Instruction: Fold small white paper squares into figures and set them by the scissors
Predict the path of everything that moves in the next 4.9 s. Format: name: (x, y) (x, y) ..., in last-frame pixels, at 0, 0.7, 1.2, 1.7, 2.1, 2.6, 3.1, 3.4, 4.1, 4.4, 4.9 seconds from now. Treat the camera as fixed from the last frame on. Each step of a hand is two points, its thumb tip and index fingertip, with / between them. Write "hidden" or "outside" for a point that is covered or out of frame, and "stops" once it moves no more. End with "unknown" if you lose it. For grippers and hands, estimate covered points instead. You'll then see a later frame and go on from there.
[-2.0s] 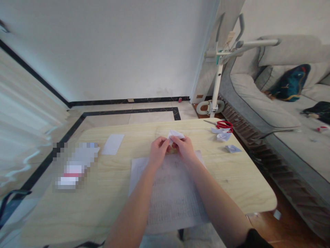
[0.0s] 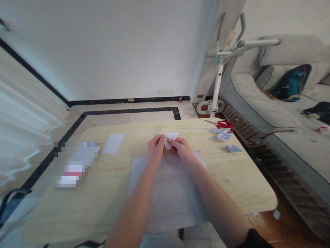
small folded white paper: (171, 138) (171, 139) (173, 140) (173, 142) (173, 142) (172, 143) (171, 145) (171, 143) stops
right hand: (168, 139)/(171, 146) (169, 139)/(171, 140) (171, 138)/(171, 136) (171, 138)/(171, 137) (172, 139)/(171, 137) (172, 137)/(171, 137) (171, 138)/(170, 138) (173, 137)/(172, 136) stops

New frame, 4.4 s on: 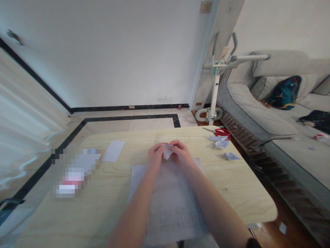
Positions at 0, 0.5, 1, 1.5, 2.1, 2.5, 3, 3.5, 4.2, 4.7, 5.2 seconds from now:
small folded white paper: (168, 151) (168, 149) (169, 150) (169, 145) (168, 148) (169, 150) (170, 152) (169, 150) (168, 146) (163, 142) (166, 141)
left hand: (166, 147)/(169, 145) (165, 144)/(167, 147) (167, 146)/(168, 148) (166, 144)/(166, 146) (168, 145)/(169, 145) (168, 145)/(170, 146) (168, 145)/(170, 146) (166, 143)/(168, 143) (170, 146)/(171, 147) (166, 143)/(166, 151) (165, 143)/(165, 151)

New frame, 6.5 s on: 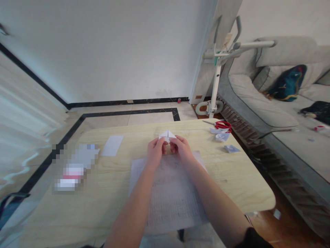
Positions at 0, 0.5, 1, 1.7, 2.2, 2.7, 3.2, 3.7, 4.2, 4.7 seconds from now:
right hand: (170, 139)/(172, 145) (170, 139)/(170, 142) (172, 138)/(173, 142) (173, 138)/(174, 140) (169, 140)/(171, 143) (169, 141)/(169, 142) (167, 141)/(169, 144) (171, 137)/(171, 139) (168, 142)/(167, 135) (170, 137)/(168, 137)

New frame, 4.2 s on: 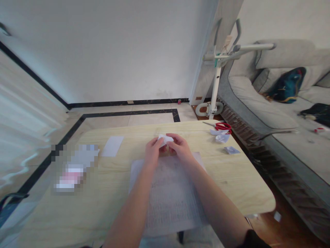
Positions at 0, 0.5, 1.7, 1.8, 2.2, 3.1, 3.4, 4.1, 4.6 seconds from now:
left hand: (164, 139)/(166, 139) (167, 139)/(170, 140) (169, 139)/(169, 142) (169, 139)/(170, 143) (168, 139)/(172, 142) (169, 140)/(170, 145) (168, 139)/(170, 144) (169, 139)/(170, 145) (167, 138)/(167, 146)
right hand: (168, 143)/(167, 136) (170, 139)/(168, 138) (171, 137)/(174, 143) (172, 137)/(175, 143) (172, 136)/(175, 143) (173, 136)/(176, 144) (171, 138)/(173, 143) (172, 136)/(174, 144) (173, 135)/(174, 144)

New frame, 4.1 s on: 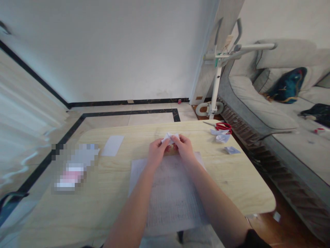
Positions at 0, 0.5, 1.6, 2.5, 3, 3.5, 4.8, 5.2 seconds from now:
left hand: (169, 139)/(170, 145) (167, 137)/(168, 145) (168, 138)/(168, 142) (169, 139)/(169, 143) (168, 139)/(168, 143) (165, 138)/(166, 140) (164, 140)/(167, 141) (164, 141)/(167, 143)
right hand: (173, 136)/(174, 144) (174, 135)/(174, 144) (174, 135)/(173, 145) (171, 139)/(172, 142) (170, 139)/(171, 143) (168, 144)/(169, 146) (169, 143)/(171, 144) (170, 141)/(170, 142)

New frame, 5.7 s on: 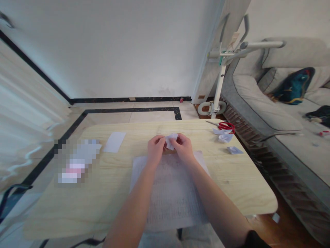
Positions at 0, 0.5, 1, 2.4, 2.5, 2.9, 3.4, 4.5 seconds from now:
left hand: (164, 140)/(168, 141) (164, 137)/(166, 139) (166, 137)/(167, 139) (170, 136)/(170, 141) (169, 135)/(169, 141) (165, 134)/(166, 137) (169, 136)/(170, 141) (167, 136)/(168, 140)
right hand: (171, 139)/(172, 142) (172, 139)/(172, 140) (170, 139)/(170, 139) (178, 134)/(177, 142) (177, 134)/(177, 141) (177, 134)/(176, 141) (173, 137)/(175, 142) (172, 138)/(174, 143)

